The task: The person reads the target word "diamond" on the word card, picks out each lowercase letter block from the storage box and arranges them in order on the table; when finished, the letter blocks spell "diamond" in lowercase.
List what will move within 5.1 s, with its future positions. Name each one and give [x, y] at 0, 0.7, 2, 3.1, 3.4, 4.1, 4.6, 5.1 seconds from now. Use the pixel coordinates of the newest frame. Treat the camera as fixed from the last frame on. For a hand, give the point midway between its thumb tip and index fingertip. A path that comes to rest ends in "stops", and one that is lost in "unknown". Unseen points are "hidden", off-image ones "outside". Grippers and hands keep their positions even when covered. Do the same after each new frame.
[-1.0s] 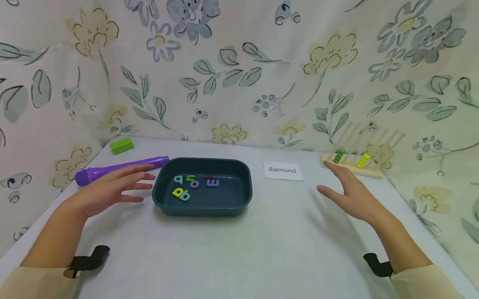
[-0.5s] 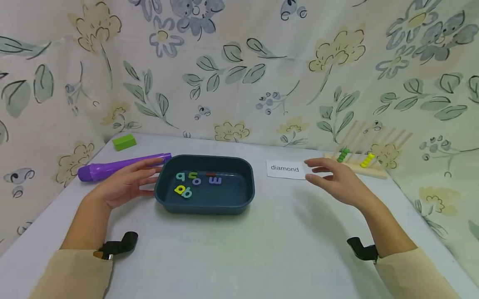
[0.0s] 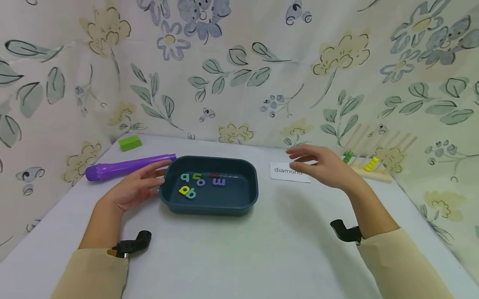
teal letter d block: [185, 177] [185, 177] [185, 177] [185, 177] [185, 177] [184, 179] [186, 173] [196, 162]
green letter n block: [197, 176] [197, 176] hidden hidden hidden [202, 183] stops
right hand: [289, 161] [244, 148] [185, 173] [184, 183] [187, 184] [185, 183] [187, 174] [195, 165]

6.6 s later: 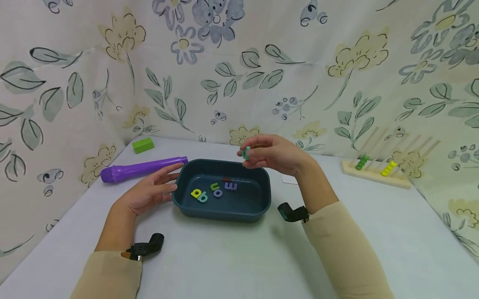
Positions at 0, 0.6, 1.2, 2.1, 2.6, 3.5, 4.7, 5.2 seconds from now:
teal letter d block: [246, 153] [264, 167] [274, 174] [288, 185] [289, 194] [291, 198] stops
right hand: [243, 151] [263, 162] [272, 175] [286, 186] [288, 197] [292, 200] [290, 198] [287, 179]

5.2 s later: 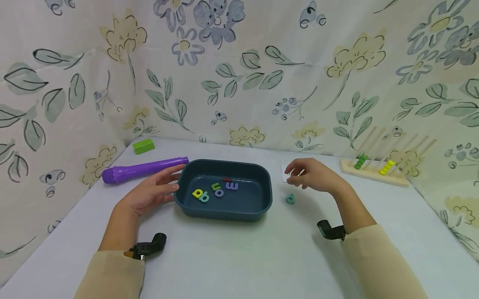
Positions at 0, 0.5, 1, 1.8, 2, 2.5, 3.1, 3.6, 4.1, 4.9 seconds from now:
purple letter m block: [232, 185] [232, 185] [232, 185] [232, 185] [232, 185] [232, 185] [232, 193] [231, 195] [230, 197] [229, 198]
right hand: [287, 179] [274, 163] [252, 154] [230, 166] [228, 170] [226, 180] [230, 188] [233, 191] [232, 193] [226, 192]

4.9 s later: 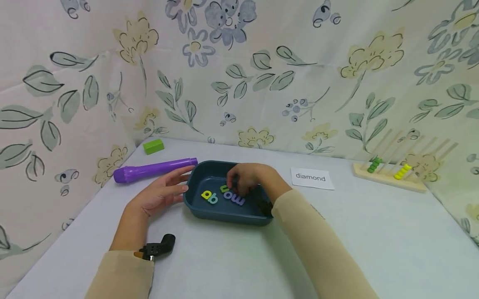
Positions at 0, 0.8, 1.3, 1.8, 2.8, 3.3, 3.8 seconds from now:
red letter i block: hidden [233, 189] [229, 190] [227, 182] [241, 169] [260, 168] [287, 172]
right hand: [235, 194] [234, 196] [232, 195] [227, 186] [239, 169] [258, 167] [285, 174]

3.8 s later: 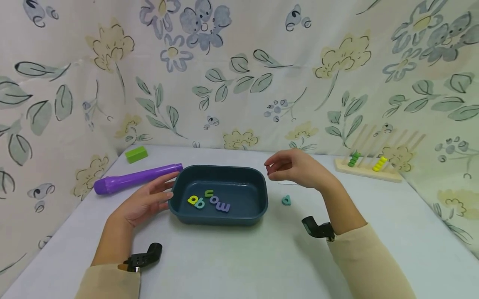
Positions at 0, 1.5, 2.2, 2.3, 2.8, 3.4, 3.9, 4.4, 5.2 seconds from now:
red letter i block: [269, 172] [300, 189] [295, 198] stops
right hand: [268, 173] [299, 193] [295, 200] [294, 201] [293, 202] [293, 202] [293, 202] [294, 188] [277, 169]

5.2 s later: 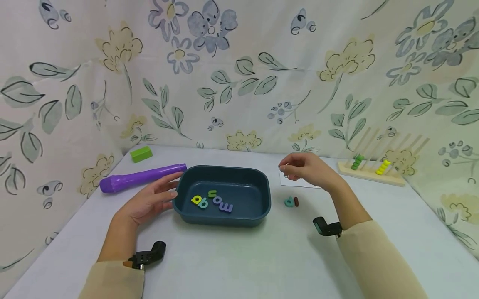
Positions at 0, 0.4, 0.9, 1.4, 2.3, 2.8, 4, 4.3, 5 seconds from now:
yellow letter a block: [197, 199] [197, 199] [197, 199] [197, 199] [197, 199] [197, 199] [200, 197] [199, 193] [196, 185]
right hand: [281, 170] [260, 163] [236, 162] [216, 169] [197, 187] [195, 195] [199, 200] [198, 196] [195, 187]

